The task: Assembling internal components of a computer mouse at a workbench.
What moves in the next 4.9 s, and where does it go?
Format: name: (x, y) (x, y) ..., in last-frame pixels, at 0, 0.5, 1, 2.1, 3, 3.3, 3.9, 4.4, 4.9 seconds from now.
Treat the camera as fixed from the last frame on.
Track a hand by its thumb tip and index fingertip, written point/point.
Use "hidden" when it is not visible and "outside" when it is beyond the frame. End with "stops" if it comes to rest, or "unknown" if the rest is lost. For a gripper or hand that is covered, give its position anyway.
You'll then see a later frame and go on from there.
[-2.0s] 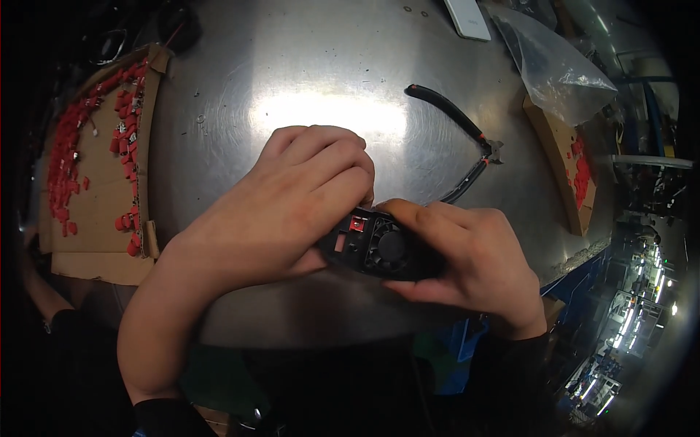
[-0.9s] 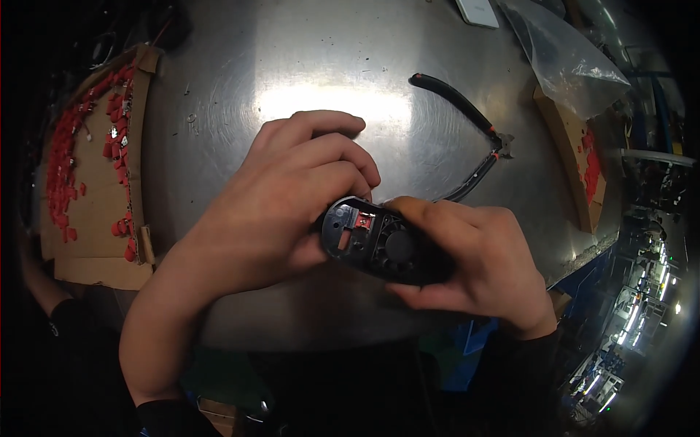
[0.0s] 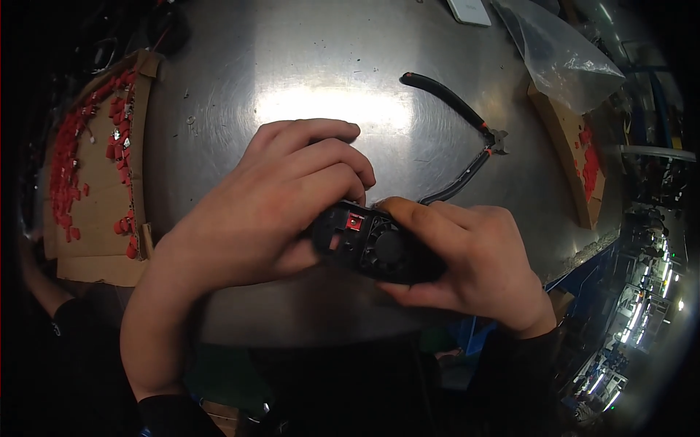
black mouse base with fan: (377, 244) (371, 236) (380, 234) (397, 229) (420, 200) (398, 226) (384, 239) (374, 230) (374, 230)
small red plastic cap: hidden hidden hidden hidden (161, 96) (431, 112) (422, 133) (365, 217) (363, 219)
left hand: (340, 240)/(347, 203) (343, 255)/(370, 196) (342, 222)/(374, 187) (380, 259)/(379, 187) (395, 208)/(409, 149) (381, 263)/(372, 191) (370, 275)/(351, 206) (369, 261)/(356, 198) (363, 255)/(354, 199)
right hand: (389, 280)/(390, 210) (390, 273)/(389, 203) (394, 273)/(393, 201) (404, 263)/(403, 199) (158, 112)/(157, 93) (436, 115)/(439, 101) (429, 141)/(433, 124) (379, 229)/(382, 209) (375, 230)/(380, 208)

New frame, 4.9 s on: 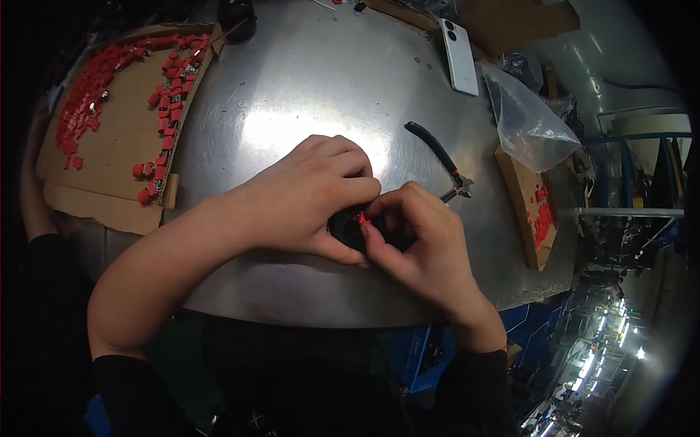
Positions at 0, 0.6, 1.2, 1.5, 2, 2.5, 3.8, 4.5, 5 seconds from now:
black mouse base with fan: (365, 231) (366, 230) (361, 230) (376, 232) (364, 231) (376, 228) (382, 248) (390, 245) (399, 247)
black-handled cutting pliers: (444, 166) (444, 166) (444, 166) (444, 166) (444, 166) (444, 166) (465, 152) (484, 257) (446, 253)
small red plastic cap: (361, 219) (373, 215) (361, 214) (363, 214) (356, 213) (357, 211) (362, 232) (373, 230) (380, 231)
left hand: (352, 251)/(356, 204) (358, 253)/(358, 202) (358, 255)/(357, 201) (358, 256)/(357, 201) (344, 245)/(348, 202) (358, 257)/(354, 197) (361, 277)/(357, 214) (378, 267)/(371, 216) (373, 266)/(378, 219)
right hand: (367, 229)/(376, 212) (370, 228)/(383, 210) (367, 228)/(375, 214) (404, 225)/(393, 210) (382, 237)/(369, 216) (442, 204)/(454, 132) (461, 167)/(479, 116) (572, 286)/(500, 229) (543, 307)/(483, 256)

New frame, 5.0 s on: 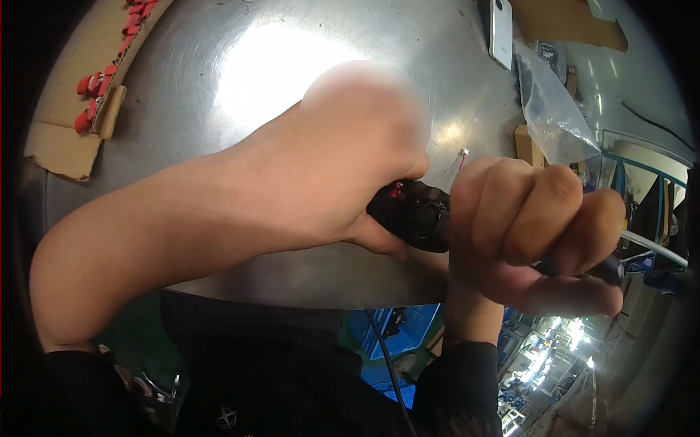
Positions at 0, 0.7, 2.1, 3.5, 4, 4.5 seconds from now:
black mouse base with fan: (419, 215) (418, 214) (418, 212) (417, 218) (423, 234) (423, 238)
black-handled cutting pliers: (536, 246) (523, 235) (526, 240) (513, 214) (496, 223) (496, 225)
left hand: (380, 233)/(398, 176) (379, 227)/(391, 173) (392, 227)/(403, 175) (377, 227)/(396, 181) (386, 224)/(386, 205) (390, 216)/(394, 202)
right hand: (617, 325)/(571, 257) (618, 308)/(575, 249) (616, 332)/(586, 235) (612, 282)/(531, 253) (548, 293)/(509, 285) (556, 288)/(508, 289)

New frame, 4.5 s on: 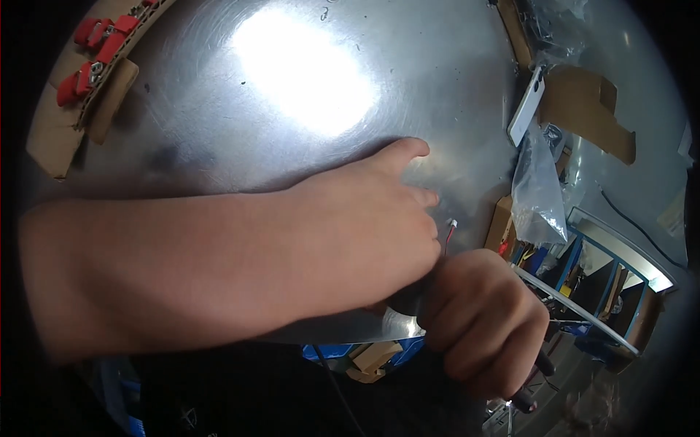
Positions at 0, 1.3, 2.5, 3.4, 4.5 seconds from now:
black mouse base with fan: (408, 298) (399, 274) (398, 276) (410, 273) (406, 272)
black-handled cutting pliers: (490, 333) (490, 358) (479, 350) (456, 375) (493, 337)
left hand: (384, 272)/(388, 257) (365, 286)/(401, 235) (368, 282)/(393, 241) (354, 277)/(395, 235) (374, 280)/(403, 237)
right hand: (516, 382)/(476, 366) (508, 415)/(508, 333) (476, 428)/(501, 346) (437, 429)/(462, 370) (523, 397)/(512, 327)

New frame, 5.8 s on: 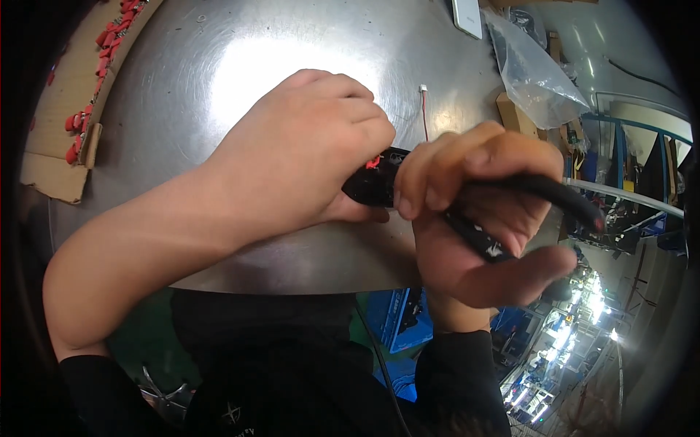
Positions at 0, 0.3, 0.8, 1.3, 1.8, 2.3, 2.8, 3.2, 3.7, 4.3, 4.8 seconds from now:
black mouse base with fan: (383, 180) (385, 177) (393, 189) (407, 190) (372, 191) (334, 164) (348, 144) (361, 169) (373, 170) (380, 167) (381, 160)
black-handled cutting pliers: (498, 208) (504, 185) (485, 126) (486, 130) (629, 173) (401, 182) (534, 185) (490, 190) (493, 204) (498, 218) (482, 243)
small red plastic cap: (373, 163) (378, 156) (371, 159) (364, 161) (356, 164) (363, 162) (370, 159) (370, 181) (377, 181) (382, 180) (382, 169)
left hand: (357, 198)/(376, 145) (371, 197)/(381, 143) (374, 213)/(404, 155) (366, 214)/(392, 159) (338, 209)/(373, 144) (301, 141)/(344, 66) (344, 184)/(357, 116) (342, 208)/(362, 137) (348, 210)/(371, 134) (349, 206)/(371, 134) (361, 191)/(358, 127)
right hand: (593, 286)/(486, 147) (614, 202)/(479, 105) (618, 127)/(366, 136) (624, 194)/(366, 180) (573, 138)/(439, 79) (365, 181)/(381, 150) (595, 255)/(573, 91) (581, 307)/(560, 107) (546, 349)/(579, 141) (535, 365)/(566, 171) (442, 387)/(492, 243)

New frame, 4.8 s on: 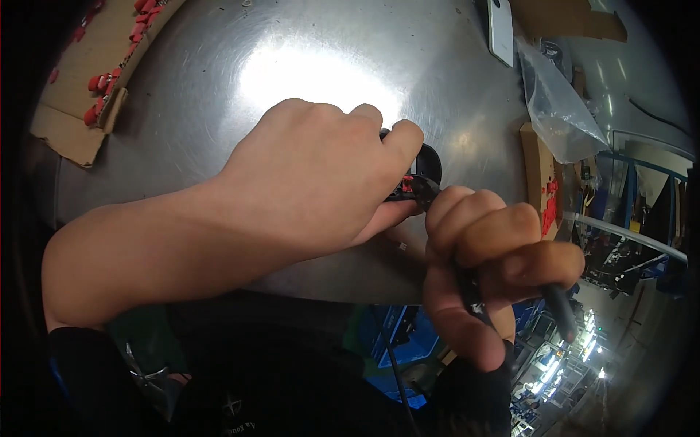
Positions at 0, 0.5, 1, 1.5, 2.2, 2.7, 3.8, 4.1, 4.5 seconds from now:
black mouse base with fan: (407, 175) (415, 178) (418, 179) (404, 193) hidden hidden hidden hidden hidden
black-handled cutting pliers: (498, 268) (513, 258) (510, 257) (540, 147) (467, 82) (485, 118) stops
small red plastic cap: (407, 184) (412, 199) (411, 199) (410, 199) hidden hidden hidden hidden hidden
black mouse base with fan: outside outside outside outside outside outside (397, 62) (409, 65) (398, 62)
small red plastic piece: hidden hidden hidden hidden hidden hidden hidden (541, 188) (544, 161)
left hand: (382, 203)/(389, 139) (381, 217)/(402, 151) (378, 217)/(409, 153) (386, 218)/(391, 156) unknown
right hand: (448, 403)/(512, 268) (533, 391)/(564, 253) (537, 383)/(563, 245) (503, 135)/(543, 88) (432, 95)/(466, 62) (418, 106)/(473, 66) (543, 177)/(547, 172) (546, 189)/(546, 187) (542, 164)/(542, 159)

